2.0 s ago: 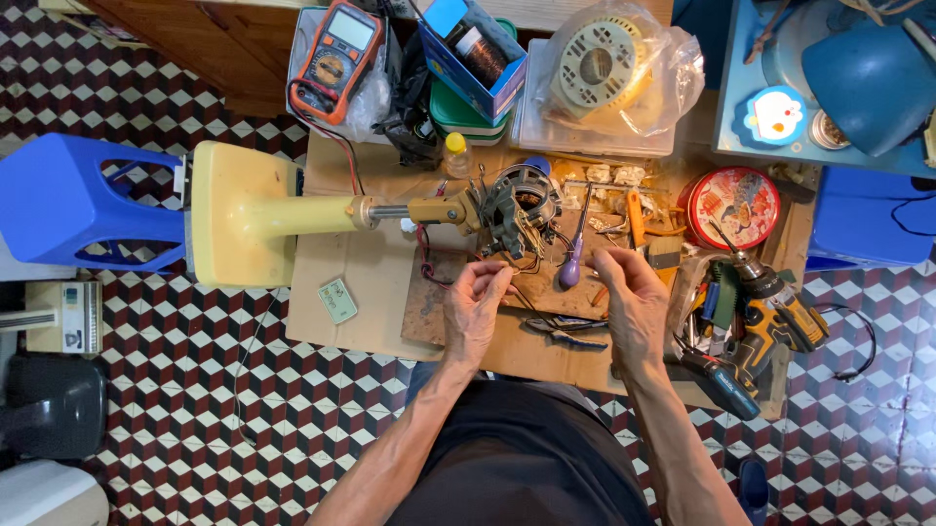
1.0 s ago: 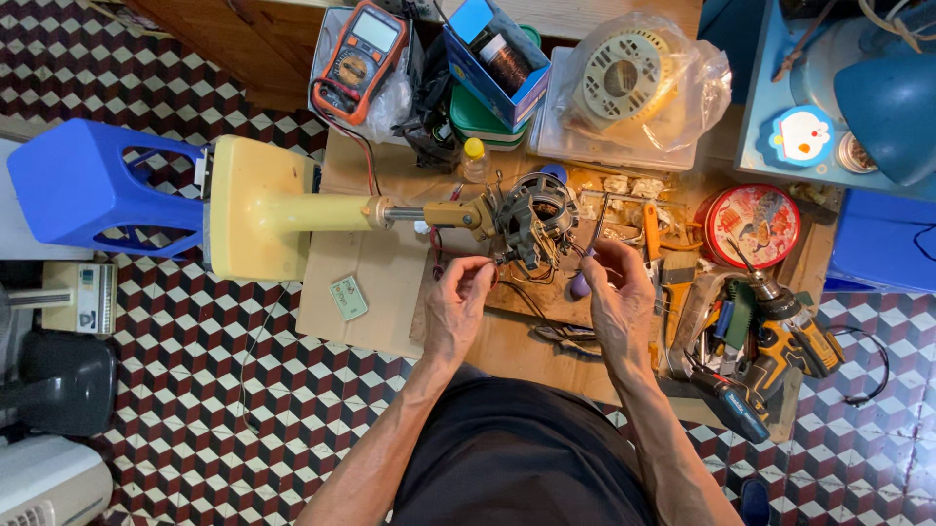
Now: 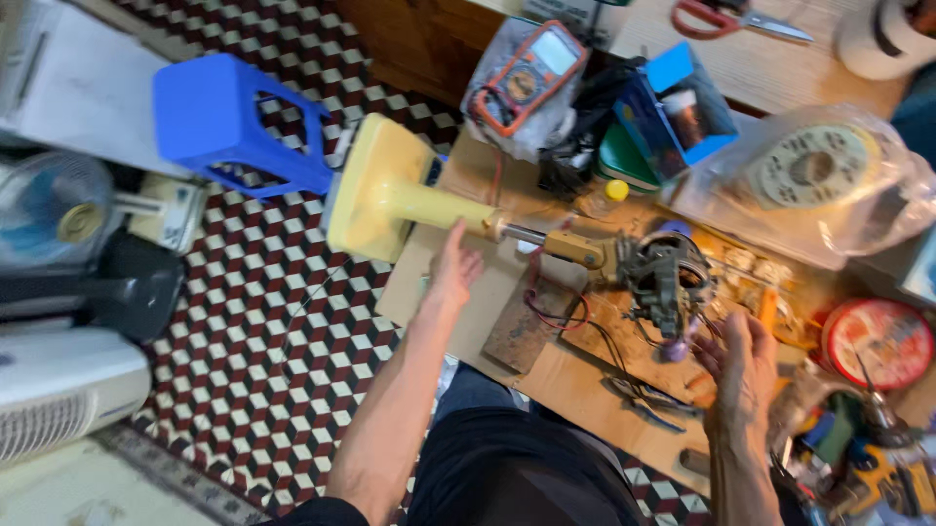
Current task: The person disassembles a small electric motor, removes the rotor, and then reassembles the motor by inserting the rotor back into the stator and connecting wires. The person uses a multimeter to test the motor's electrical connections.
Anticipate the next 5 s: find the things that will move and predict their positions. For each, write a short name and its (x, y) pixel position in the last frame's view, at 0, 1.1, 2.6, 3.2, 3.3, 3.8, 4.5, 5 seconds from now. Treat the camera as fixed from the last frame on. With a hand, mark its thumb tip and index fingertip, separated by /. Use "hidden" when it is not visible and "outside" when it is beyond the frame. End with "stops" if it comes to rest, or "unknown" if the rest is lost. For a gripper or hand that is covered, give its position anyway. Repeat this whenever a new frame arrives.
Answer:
yellow pedestal fan with exposed motor: (490, 224) (493, 227) (444, 237) (427, 182) (408, 158) (403, 152) (512, 136) (454, 182)
left hand: (462, 213)/(466, 238) (562, 251)/(562, 215) (519, 265)/(536, 240) (433, 194)/(437, 166) (420, 168)/(416, 144) (428, 171)/(426, 139) (534, 172)/(543, 155) (486, 78)/(494, 101)
right hand: (743, 320)/(742, 317) (754, 310)/(761, 310) (599, 257)/(664, 274) (510, 170)/(583, 98) (482, 131)/(548, 11) (433, 131)/outside (684, 120)/(720, 81) (427, 397)/(452, 379)

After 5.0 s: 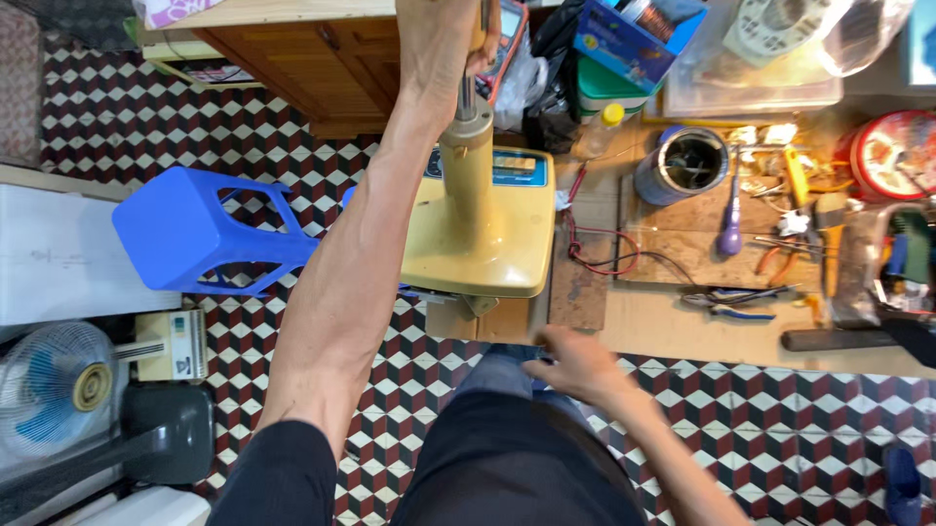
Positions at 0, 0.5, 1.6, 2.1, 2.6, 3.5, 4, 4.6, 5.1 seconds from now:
yellow pedestal fan with exposed motor: (467, 139) (475, 159) (449, 194) (433, 208) (421, 214) (431, 227) (424, 212) (426, 232) (441, 228)
small pale remote control: (480, 304) hidden (565, 308) (524, 230) stops
rectangular brown wooden block: (579, 275) (579, 275) (579, 275) (609, 291) (598, 314) (713, 234) (751, 225) stops
red and black multimeter test leads: (597, 248) (597, 248) (597, 248) (597, 248) (597, 248) (597, 248) (597, 248) (589, 236) (597, 181)
left hand: outside/(497, 5) (466, 35)/(476, 68) (484, 188)/(482, 193) (474, 204)/(472, 198) (456, 203)/(465, 205) (471, 217)/(469, 200) (459, 189)/(442, 181) (470, 202)/(434, 190) (473, 211)/(436, 200)
right hand: (524, 368)/(538, 343) (502, 332)/(505, 307) (558, 327)/(599, 291) (566, 267)/(602, 241) (586, 344)/(641, 312) (676, 275)/(754, 266) (680, 247)/(690, 237) (580, 222)/(590, 221) (608, 174)/(617, 177)

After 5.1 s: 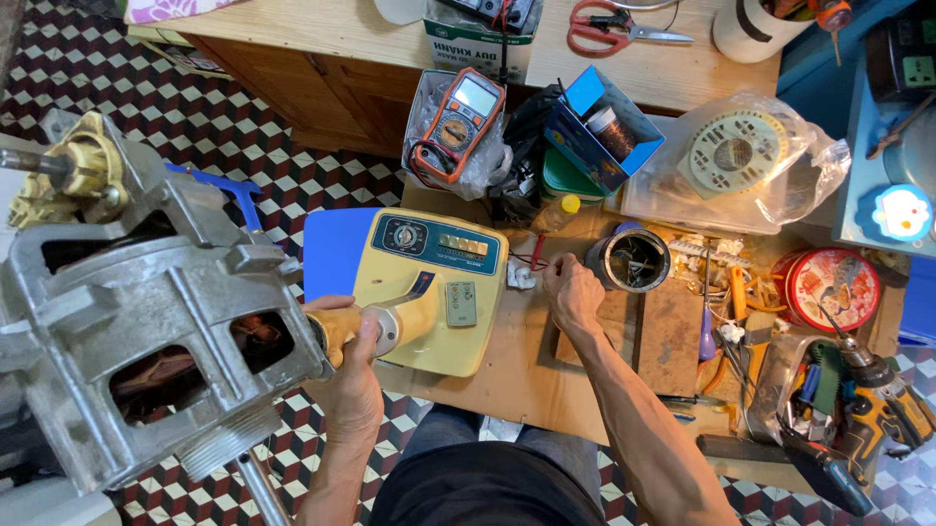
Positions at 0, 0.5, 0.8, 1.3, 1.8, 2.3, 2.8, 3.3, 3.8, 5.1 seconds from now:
yellow pedestal fan with exposed motor: (333, 333) (316, 367) (347, 330) (357, 313) (367, 317) (421, 310) (461, 300) (473, 303) (469, 408) (461, 434)
red and black multimeter test leads: (541, 263) (540, 250) (511, 221) (559, 7) (568, 35) stops
left hand: (370, 320)/(335, 302) (362, 339)/(337, 323) (376, 320)/(352, 300) (396, 327)/(391, 304) (391, 326)/(384, 303) (442, 342)/(442, 318) (514, 314)/(503, 312) (528, 309)/(503, 282) (500, 392)/(504, 330) (425, 425)/(416, 295)
right hand: (546, 264)/(556, 267) (552, 229)/(550, 229) (522, 201)/(519, 209) outside (390, 352)/(411, 293) (429, 356)/(449, 309) (482, 344)/(498, 298) (579, 343)/(568, 323) outside (862, 474)/(753, 463)

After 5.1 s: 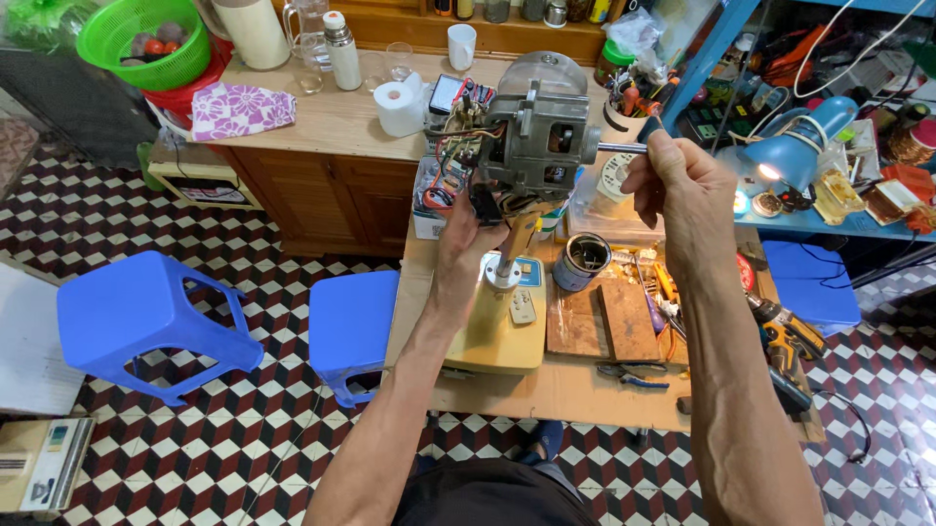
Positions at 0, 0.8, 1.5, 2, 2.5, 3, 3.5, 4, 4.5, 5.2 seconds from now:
yellow pedestal fan with exposed motor: (519, 231) (526, 221) (508, 217) (533, 195) (541, 209) (537, 216) (525, 233) (528, 235) (529, 235) (518, 213)
left hand: (499, 233)/(485, 174) (518, 217)/(499, 179) (508, 219)/(504, 196) (531, 264)/(508, 211) (519, 221)/(512, 197) (517, 220)/(513, 191) (492, 214)/(500, 189) (491, 246)/(478, 207) (440, 158)/(457, 139) (426, 182)/(449, 176)
right hand: (660, 136)/(639, 169) (658, 170)/(632, 215) (621, 193)/(601, 237) (456, 207)/(489, 231) (671, 150)/(621, 148) (675, 163)/(641, 173) (605, 262)/(604, 225) (460, 302)/(486, 244) (473, 326)/(482, 290) (505, 250)/(504, 226)

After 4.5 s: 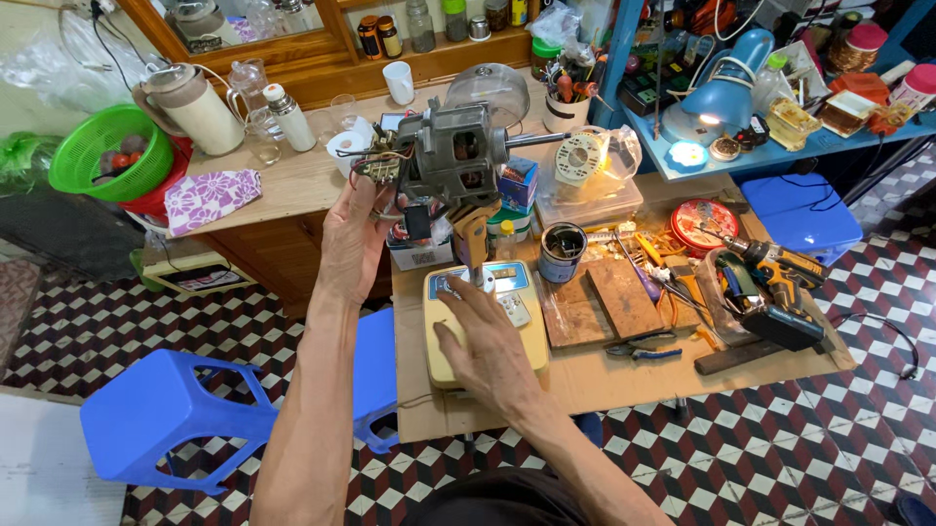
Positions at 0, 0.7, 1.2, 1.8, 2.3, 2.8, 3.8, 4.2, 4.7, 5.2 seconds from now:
yellow pedestal fan with exposed motor: (471, 231) (457, 213) (445, 207) (444, 216) (463, 216) (464, 223) (446, 222) (455, 207) stops
left hand: (363, 182)/(378, 161) (358, 208)/(385, 197) (391, 217)/(384, 203) (405, 223)/(400, 214) (402, 225)/(385, 205) (398, 217)/(374, 194) (388, 223)/(380, 210) (386, 229)/(375, 212) (385, 231)/(372, 216) (387, 234)/(374, 220)
right hand: (440, 330)/(442, 295) (450, 250)/(445, 229) (421, 228)/(415, 235) (481, 221)/(475, 244) (431, 271)/(426, 291) (502, 146)/(530, 94) (504, 30)/(496, 30) (509, 97)/(504, 98) (501, 82)/(532, 126) (509, 99)/(511, 124)

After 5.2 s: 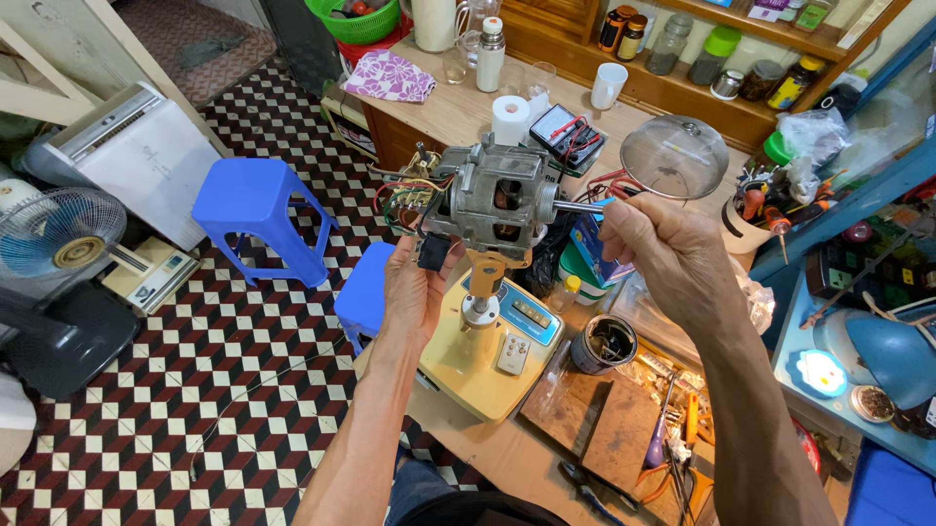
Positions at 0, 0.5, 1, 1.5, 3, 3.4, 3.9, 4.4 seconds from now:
left hand: (430, 237)/(432, 216) (425, 234)/(430, 215) (510, 266)/(476, 140) (521, 260)/(502, 120) (473, 268)/(492, 144) stops
right hand: (613, 214)/(602, 237) (618, 217)/(606, 241) (617, 208)/(602, 229) (635, 197)/(612, 228) (639, 218)/(609, 238) (636, 212)/(609, 248) (641, 210)/(612, 254) (644, 210)/(615, 254)

